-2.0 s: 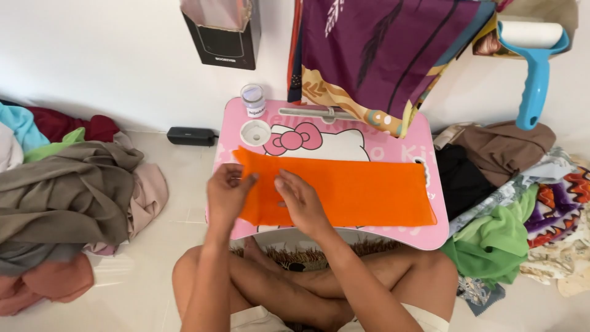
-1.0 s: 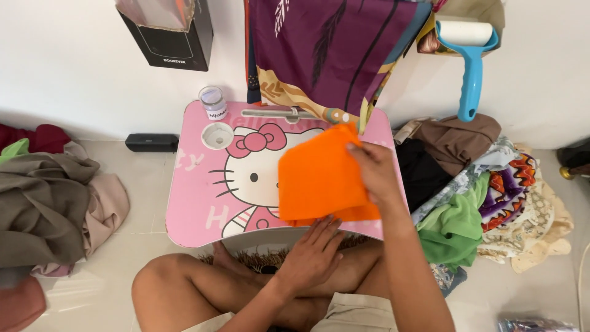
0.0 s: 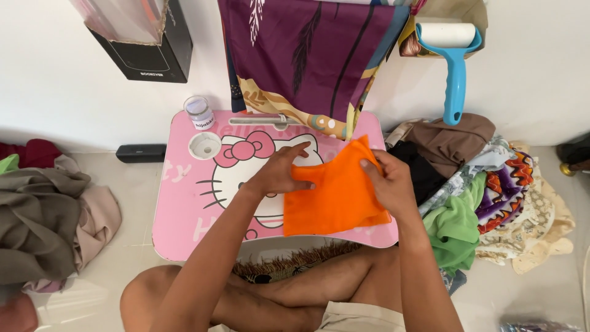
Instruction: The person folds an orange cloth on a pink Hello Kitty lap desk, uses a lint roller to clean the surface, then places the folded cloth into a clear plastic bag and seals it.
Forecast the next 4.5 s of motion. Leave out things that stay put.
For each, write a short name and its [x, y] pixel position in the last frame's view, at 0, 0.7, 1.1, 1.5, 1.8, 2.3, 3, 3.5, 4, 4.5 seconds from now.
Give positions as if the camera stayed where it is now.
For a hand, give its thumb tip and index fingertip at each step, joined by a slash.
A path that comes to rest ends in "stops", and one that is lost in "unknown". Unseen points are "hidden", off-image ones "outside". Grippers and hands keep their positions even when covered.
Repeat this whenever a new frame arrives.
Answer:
orange cloth: [336, 194] [332, 179] [323, 167] [327, 155] [300, 166] [299, 208] [313, 204] [277, 202] [259, 197] [257, 194]
left hand: [310, 187]/[308, 144] [311, 192]/[308, 171] [313, 190]/[312, 172] [265, 185]/[270, 181] [189, 175]/[176, 188] [234, 178]/[226, 158] [352, 215]/[336, 190] [317, 176]/[323, 169] [219, 190]/[218, 180] [218, 171]/[215, 159]
right hand: [365, 160]/[360, 154] [341, 135]/[334, 135] [300, 121]/[289, 116] [361, 88]/[358, 73] [429, 110]/[425, 102] [390, 181]/[390, 178] [415, 177]/[420, 168] [338, 169]/[331, 152] [310, 227]/[326, 201] [279, 226]/[299, 198]

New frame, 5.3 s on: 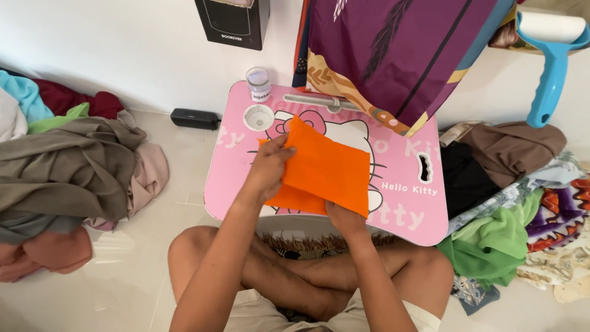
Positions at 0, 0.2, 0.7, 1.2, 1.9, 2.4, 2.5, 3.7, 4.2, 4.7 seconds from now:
orange cloth: [319, 172] [315, 176] [308, 181] [311, 185] [312, 181] [312, 181] [312, 182] [313, 185] [310, 186] [302, 178]
left hand: [296, 148]/[294, 133] [276, 161]/[277, 145] [262, 177]/[257, 149] [269, 188]/[266, 159] [268, 183]/[260, 158] [263, 155]/[254, 139] [261, 156]/[252, 140] [281, 171]/[282, 154] [311, 182]/[296, 159] [302, 178]/[293, 149]
right hand: [334, 193]/[338, 188] [331, 191]/[334, 190] [323, 196]/[326, 206] [315, 202]/[323, 218] [317, 221]/[334, 218] [319, 221]/[338, 211] [319, 221]/[338, 213] [339, 232]/[341, 220] [330, 183]/[343, 166] [347, 186]/[358, 169]

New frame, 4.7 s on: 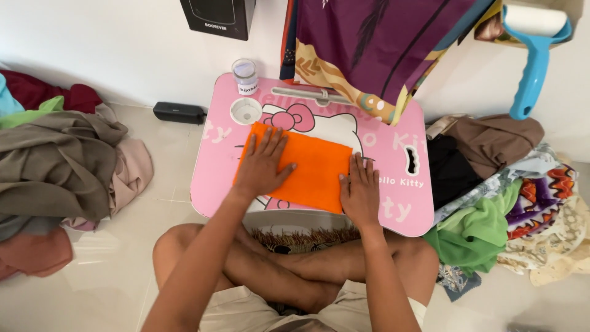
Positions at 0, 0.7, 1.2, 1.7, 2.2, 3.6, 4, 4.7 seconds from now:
orange cloth: [296, 167] [274, 157] [283, 174] stops
blue-handled lint roller: [537, 48] [537, 48] [537, 48] [580, 34] [342, 167] [268, 159] [317, 177] [305, 155]
left hand: [296, 167]/[286, 138] [351, 190]/[338, 159] [358, 194]/[348, 159] [362, 198]/[349, 164] [371, 205]/[355, 169] [338, 183]/[344, 166] [365, 207]/[357, 195] [374, 213]/[365, 183]
right hand: [341, 175]/[351, 157] [348, 191]/[354, 167] [510, 149]/[515, 143] [564, 68]/outside [356, 182]/[350, 164] [277, 172]/[271, 158] [329, 187]/[322, 172] [317, 165]/[311, 152]

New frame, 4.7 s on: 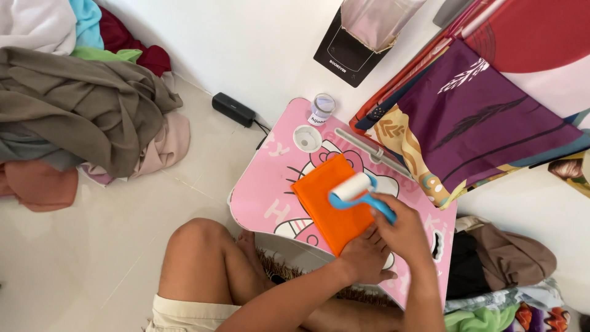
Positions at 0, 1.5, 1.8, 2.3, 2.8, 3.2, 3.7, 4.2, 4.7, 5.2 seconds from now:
blue-handled lint roller: [362, 196] [405, 248] [346, 229] [382, 266] [364, 261] [380, 216] [404, 244] [365, 214] [362, 231] [378, 273]
left hand: [396, 275]/[392, 242] [346, 192]/[346, 167] [340, 187]/[342, 162] stops
right hand: [373, 210]/[369, 195] [417, 268]/[416, 252] [363, 246]/[359, 232] [398, 287]/[395, 267] [380, 280]/[376, 259] [392, 234]/[390, 220] [419, 261]/[416, 246] [379, 229]/[378, 216] [374, 246]/[375, 234] [392, 289]/[389, 273]

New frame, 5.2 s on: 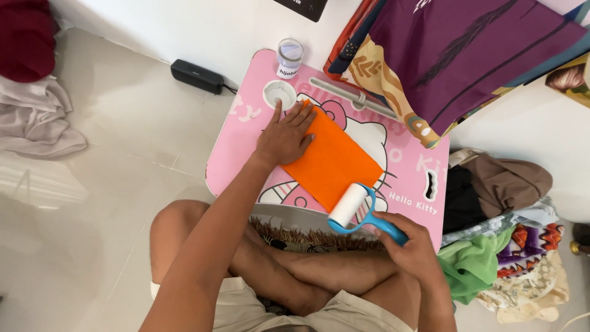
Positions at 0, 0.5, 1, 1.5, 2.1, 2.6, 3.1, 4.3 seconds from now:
orange cloth: [326, 159] [326, 159] [324, 170] [308, 154] [311, 153] [306, 165] [318, 174] [316, 168]
blue-handled lint roller: [364, 216] [356, 150] [416, 220] [335, 185] [274, 140] [317, 139] [377, 151] outside
left hand: [313, 134]/[316, 110] [317, 134]/[316, 112] [319, 140]/[321, 111] [354, 199]/[343, 202] [356, 206]/[338, 205] [364, 222]/[357, 183] [323, 166]/[326, 145] [315, 153]/[308, 122]
right hand: [376, 230]/[372, 214] [367, 162]/[362, 149] [425, 238]/[428, 223] [348, 202]/[345, 182] [284, 154]/[279, 139] [330, 152]/[324, 136] [389, 167]/[389, 150] outside

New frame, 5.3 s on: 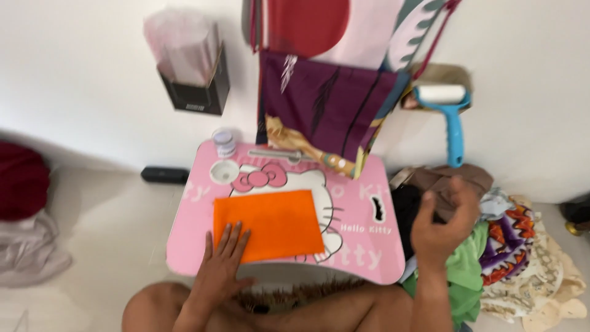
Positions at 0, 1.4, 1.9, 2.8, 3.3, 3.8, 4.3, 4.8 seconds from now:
orange cloth: [268, 226] [291, 253] [293, 223] [263, 230] [260, 234] [242, 232] stops
blue-handled lint roller: [449, 113] [449, 113] [449, 113] [449, 113] [456, 124] [313, 230] [222, 240] [291, 225]
left hand: [254, 280]/[248, 231] [249, 221]/[250, 233] [275, 217]/[264, 199] [316, 251]/[307, 220] [336, 264]/[315, 231] [344, 284]/[325, 235] [332, 272]/[323, 232] [339, 285]/[328, 239]
right hand: [434, 193]/[455, 184] [347, 250]/[348, 244] [328, 229]/[335, 209] [460, 197]/[465, 186] [457, 145]/[472, 124] [338, 243]/[332, 224] [244, 244]/[235, 232] [312, 231]/[304, 218]

